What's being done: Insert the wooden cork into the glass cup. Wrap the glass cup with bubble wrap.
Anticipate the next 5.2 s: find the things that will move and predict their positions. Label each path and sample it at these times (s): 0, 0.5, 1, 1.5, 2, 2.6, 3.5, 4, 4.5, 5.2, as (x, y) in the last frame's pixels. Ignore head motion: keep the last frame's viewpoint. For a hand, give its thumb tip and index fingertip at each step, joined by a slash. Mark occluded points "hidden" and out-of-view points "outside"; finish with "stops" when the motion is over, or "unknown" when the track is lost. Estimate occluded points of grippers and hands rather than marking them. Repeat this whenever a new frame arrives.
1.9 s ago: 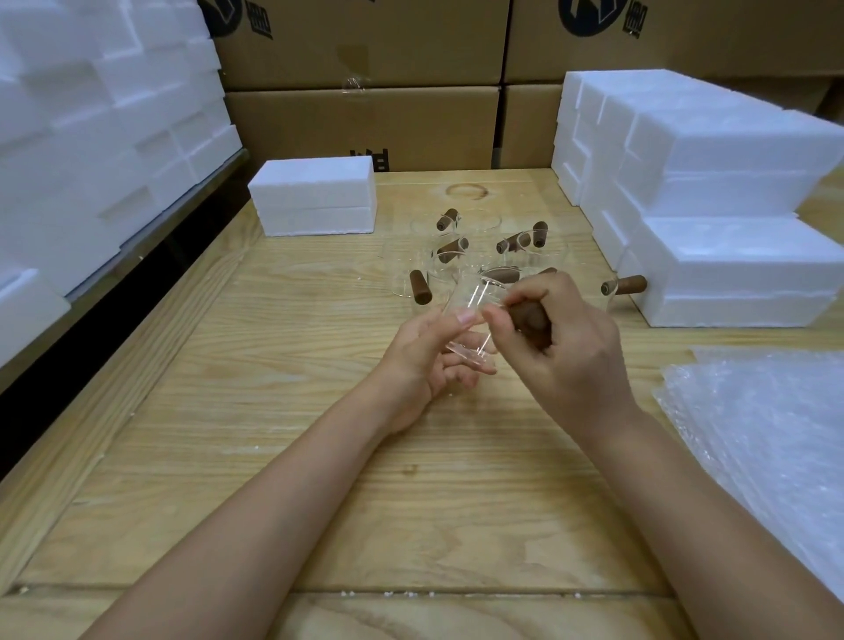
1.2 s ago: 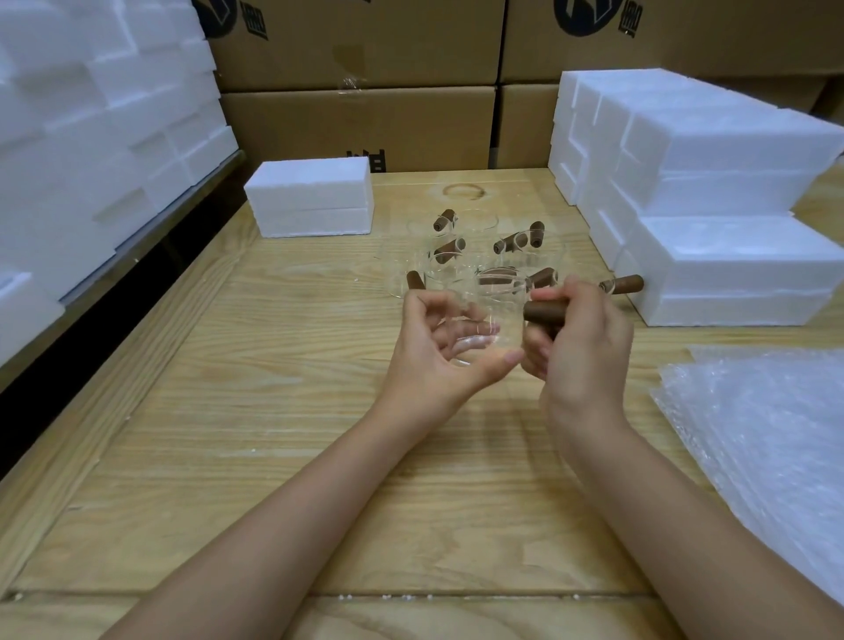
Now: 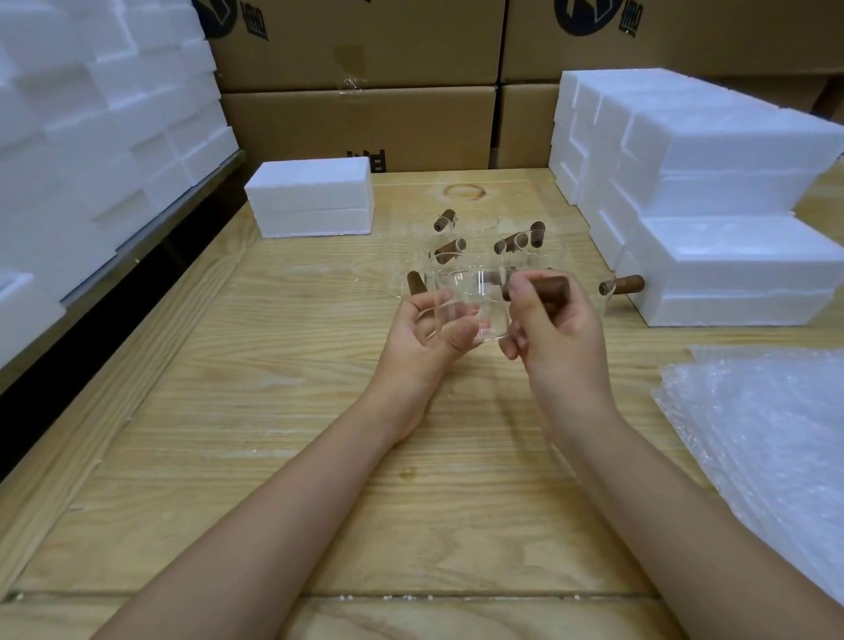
glass cup with wooden handle: (473, 303) (474, 318) (483, 333) (479, 332) (482, 327) (467, 334) (477, 353) (475, 350) (469, 357) (469, 357)
bubble wrap bag: (770, 442) (770, 442) (770, 442) (770, 442) (770, 442) (770, 442) (770, 442) (770, 442) (646, 368) (496, 279)
left hand: (484, 325)/(453, 296) (501, 348)/(462, 272) (495, 358)/(468, 285) (484, 354)/(461, 283) (508, 378)/(468, 300) (495, 370)/(449, 297) (498, 394)/(463, 336) (498, 391)/(462, 296) (502, 355)/(443, 268) (430, 310)/(400, 269)
right hand: (507, 278)/(514, 282) (532, 272)/(518, 300) (529, 311)/(524, 319) (529, 311)/(521, 319) (558, 280)/(526, 323) (547, 286)/(529, 316) (542, 308)/(539, 347) unknown

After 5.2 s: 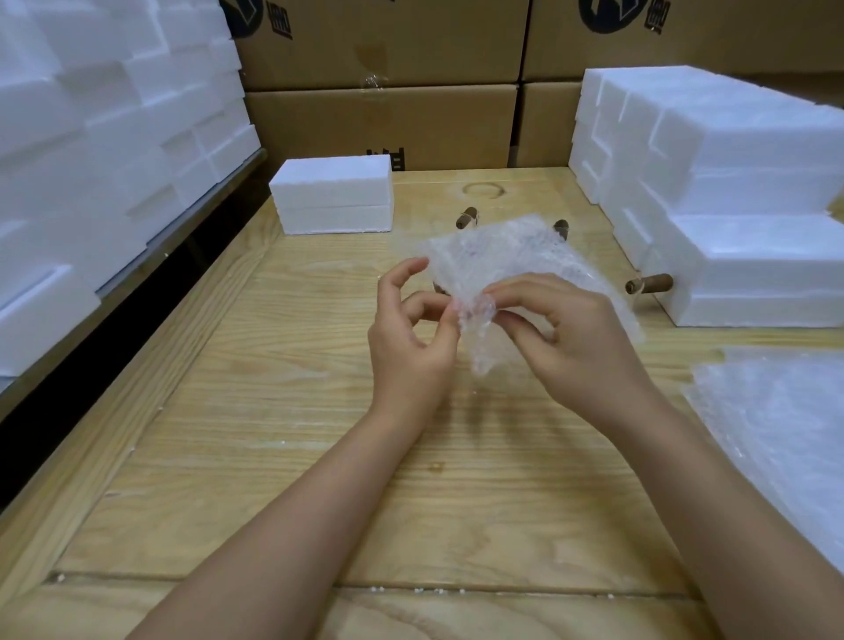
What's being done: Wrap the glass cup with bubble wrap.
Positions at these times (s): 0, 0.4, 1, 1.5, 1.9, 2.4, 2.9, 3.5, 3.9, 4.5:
glass cup with wooden handle: (505, 351) (505, 351) (505, 351) (503, 346) (508, 310) (450, 288) (498, 271) (488, 262) (501, 281) (487, 293)
bubble wrap bag: (527, 274) (509, 266) (447, 272) (406, 305) (422, 334) (469, 370) (481, 341) (492, 374) (488, 359) (492, 314)
left hand: (459, 305)/(429, 263) (440, 298)/(441, 263) (346, 198)/(346, 202) (376, 226)/(372, 223) (394, 273)/(397, 264) (450, 282)/(443, 280) (428, 270)/(431, 263) (455, 287)/(454, 298) (440, 310)/(453, 275) (433, 250)/(471, 224)
right hand: (489, 315)/(474, 312) (575, 256)/(562, 250) (594, 247)/(568, 250) (537, 353)/(533, 345) (557, 309)/(550, 299) (507, 315)/(479, 306) (548, 282)/(536, 276) (539, 288)/(506, 290) (561, 284)/(537, 283) (520, 311)/(514, 299)

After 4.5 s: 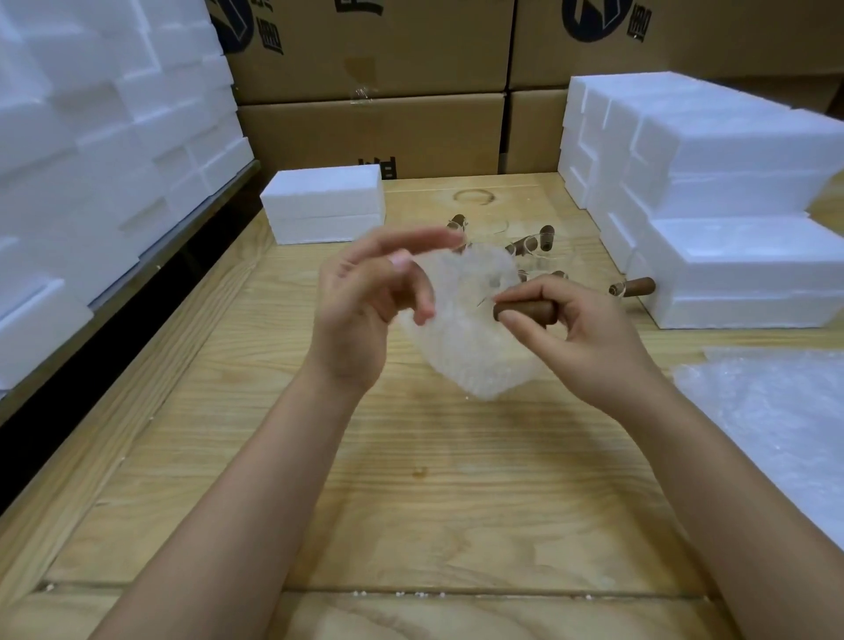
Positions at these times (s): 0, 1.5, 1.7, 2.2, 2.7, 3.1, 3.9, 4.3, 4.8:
glass cup with wooden handle: (464, 301) (475, 307) (477, 308) (486, 297) (480, 305) (460, 309) (445, 305) (481, 323) (463, 344)
bubble wrap bag: (472, 321) (483, 324) (485, 321) (492, 302) (490, 302) (469, 303) (486, 275) (526, 286) (505, 303)
left hand: (407, 261)/(445, 235) (436, 297)/(442, 281) (433, 273)/(435, 270) (404, 241)/(366, 193) (465, 302)/(458, 274) (487, 285)/(466, 268) (459, 278)/(449, 261) (467, 318)/(460, 288) (447, 290)/(465, 291)
right hand: (499, 317)/(492, 306) (516, 311)/(512, 299) (516, 313)/(513, 299) (520, 294)/(516, 286) (520, 291)/(511, 279) (462, 341)/(463, 339) (496, 284)/(493, 288) (540, 280)/(541, 274) (554, 275)/(534, 271)

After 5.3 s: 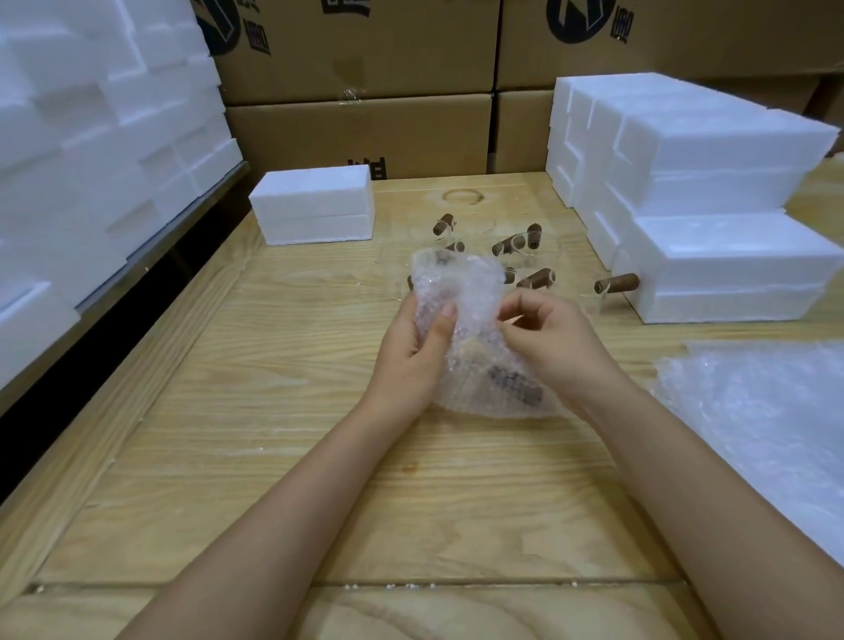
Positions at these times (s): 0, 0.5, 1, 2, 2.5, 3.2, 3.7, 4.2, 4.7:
glass cup with wooden handle: (464, 356) (477, 356) (462, 340) (457, 332) (464, 339) (500, 330) (475, 336) (484, 346) (484, 352)
bubble wrap bag: (475, 340) (482, 348) (462, 336) (455, 329) (462, 337) (498, 329) (483, 336) (489, 345) (487, 352)
left hand: (451, 304)/(461, 287) (464, 310)/(466, 290) (471, 327)/(463, 287) (437, 328)/(439, 268) (445, 349)/(455, 290) (519, 365)/(490, 280) (512, 369)/(463, 292) (520, 393)/(461, 310) unknown
right hand: (485, 324)/(485, 323) (493, 331)/(478, 341) (462, 347)/(433, 292) (459, 345)/(453, 310) (463, 321)/(469, 302) (498, 329)/(498, 311) (513, 300)/(510, 313) (528, 284)/(531, 298) unknown

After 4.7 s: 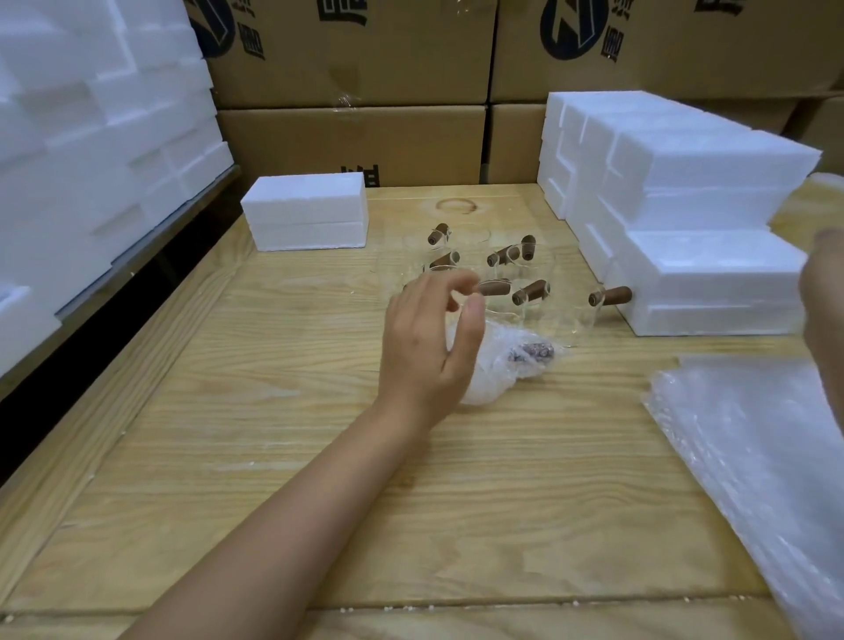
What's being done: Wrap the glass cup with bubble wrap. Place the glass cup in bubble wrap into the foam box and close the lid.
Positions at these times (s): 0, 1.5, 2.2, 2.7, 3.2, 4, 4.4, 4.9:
glass cup with wooden handle: (485, 360) (485, 360) (485, 360) (485, 360) (485, 360) (485, 360) (485, 360) (473, 338)
bubble wrap bag: (498, 359) (498, 359) (498, 359) (498, 359) (498, 359) (498, 359) (498, 359) (481, 339)
white foam box base: (719, 267) hidden (274, 310) (311, 272) (484, 402) (501, 444) (483, 449) (483, 449)
white foam box lid: (719, 318) hidden (282, 365) (265, 350) stops

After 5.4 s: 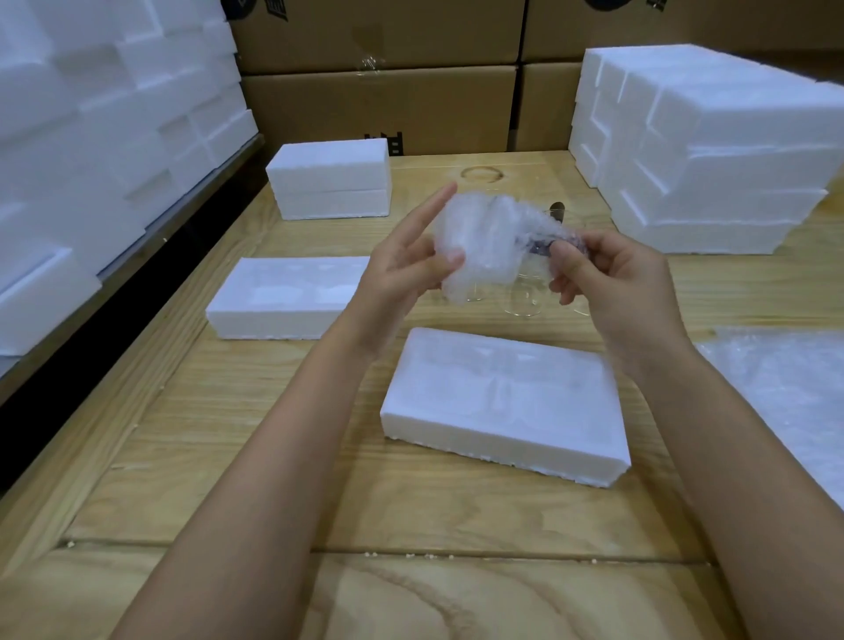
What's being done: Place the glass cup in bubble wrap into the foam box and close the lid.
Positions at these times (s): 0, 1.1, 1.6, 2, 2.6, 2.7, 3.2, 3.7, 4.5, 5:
glass cup with wooden handle: (480, 239) (489, 254) (483, 267) (470, 297) (453, 363) (452, 364) (453, 364) (467, 342) stops
bubble wrap bag: (492, 239) (499, 254) (494, 267) (486, 297) (464, 363) (463, 364) (463, 364) (476, 342) stops
white foam box base: (505, 402) (505, 402) (505, 402) (505, 402) (505, 402) (505, 402) (508, 403) (516, 378) (513, 366) (513, 366)
white foam box lid: (290, 297) (290, 297) (290, 297) (290, 297) (290, 297) (290, 297) (290, 297) (290, 297) (308, 294) (301, 242)
left hand: (469, 254)/(460, 191) (467, 297)/(461, 212) (459, 307)/(460, 229) (446, 322)/(466, 260) (437, 394)/(451, 322) (427, 399)/(441, 329) (433, 429)/(463, 322) (482, 370)/(471, 299) (251, 264)/(191, 250) (217, 259)/(211, 237)
right hand: (554, 243)/(550, 243) (564, 249)/(560, 250) (561, 273)/(557, 248) (567, 311)/(567, 296) (536, 375)/(537, 356) (528, 369)/(536, 354) (515, 377)/(536, 363) (497, 352)/(484, 303) (533, 293)/(519, 262) (564, 254)/(533, 242)

